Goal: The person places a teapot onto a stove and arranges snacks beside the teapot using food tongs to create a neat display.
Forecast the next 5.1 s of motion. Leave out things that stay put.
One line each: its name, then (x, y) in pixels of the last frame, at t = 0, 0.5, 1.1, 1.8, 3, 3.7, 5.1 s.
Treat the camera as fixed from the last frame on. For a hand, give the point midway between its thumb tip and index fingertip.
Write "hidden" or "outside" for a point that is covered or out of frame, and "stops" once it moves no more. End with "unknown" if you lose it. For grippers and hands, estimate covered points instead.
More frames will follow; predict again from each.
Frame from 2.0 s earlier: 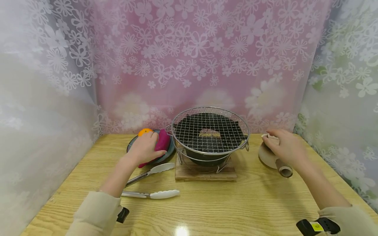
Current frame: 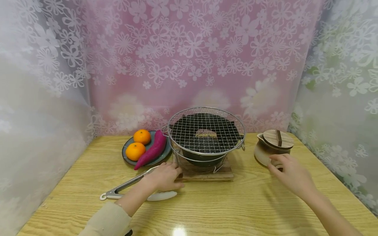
right hand: (271, 161) (279, 159) (276, 162) (273, 167) (279, 163) (282, 163) (285, 165)

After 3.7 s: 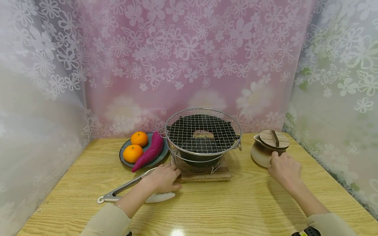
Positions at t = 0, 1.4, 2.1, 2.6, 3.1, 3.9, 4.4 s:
ceramic teapot with wooden lid: (270, 149) (269, 149) (269, 148) (269, 145) (271, 140) (272, 133) (271, 129)
right hand: (277, 162) (280, 164) (281, 163) (283, 160) (285, 155) (289, 149) (289, 145)

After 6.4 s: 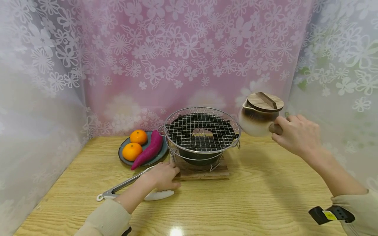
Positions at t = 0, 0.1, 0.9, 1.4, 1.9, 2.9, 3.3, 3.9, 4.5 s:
ceramic teapot with wooden lid: (260, 115) (260, 115) (256, 110) (253, 107) (246, 104) (236, 105) (233, 106) (227, 107) (223, 108)
right hand: (280, 130) (280, 130) (276, 123) (273, 119) (266, 116) (256, 116) (254, 118) (248, 118) (243, 119)

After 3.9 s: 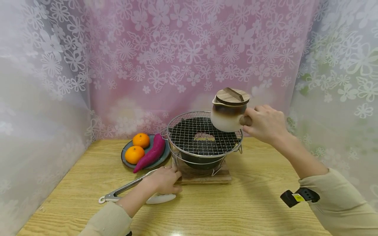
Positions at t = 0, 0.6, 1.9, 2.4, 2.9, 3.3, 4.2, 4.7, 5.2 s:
ceramic teapot with wooden lid: (229, 111) (225, 112) (219, 114) stops
left hand: (184, 183) (184, 183) (184, 183) (184, 183) (184, 184) (184, 184) (181, 180) (177, 177) (165, 181)
right hand: (250, 122) (244, 123) (241, 124) (240, 124) (240, 123) (245, 125) (242, 160) (229, 179) (224, 182)

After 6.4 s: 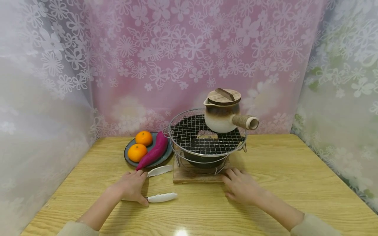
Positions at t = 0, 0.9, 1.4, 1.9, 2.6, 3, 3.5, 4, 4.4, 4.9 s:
metal tongs with white tips: (149, 194) (148, 194) (146, 189) (140, 181) (129, 166) (122, 164) (112, 163) (110, 164) (112, 164) (114, 163)
left hand: (152, 188) (152, 187) (150, 185) (143, 177) (130, 163) (124, 161) (115, 159) (113, 160) (115, 160) (118, 159)

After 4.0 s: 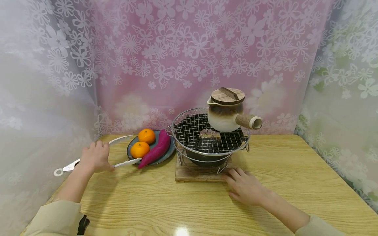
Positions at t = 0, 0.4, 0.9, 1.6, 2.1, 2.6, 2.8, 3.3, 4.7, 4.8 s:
metal tongs with white tips: (113, 161) (115, 161) (117, 161) (121, 162) (122, 163) (115, 161) (114, 160) (118, 156) (126, 149) (126, 148)
orange mandarin: (140, 149) (140, 149) (140, 149) (140, 149) (140, 150) (135, 148) (133, 146) (136, 142) (148, 133) (149, 132)
left hand: (116, 157) (119, 157) (121, 156) (122, 161) (123, 165) (117, 164) (116, 163) (120, 158) (130, 146) (131, 145)

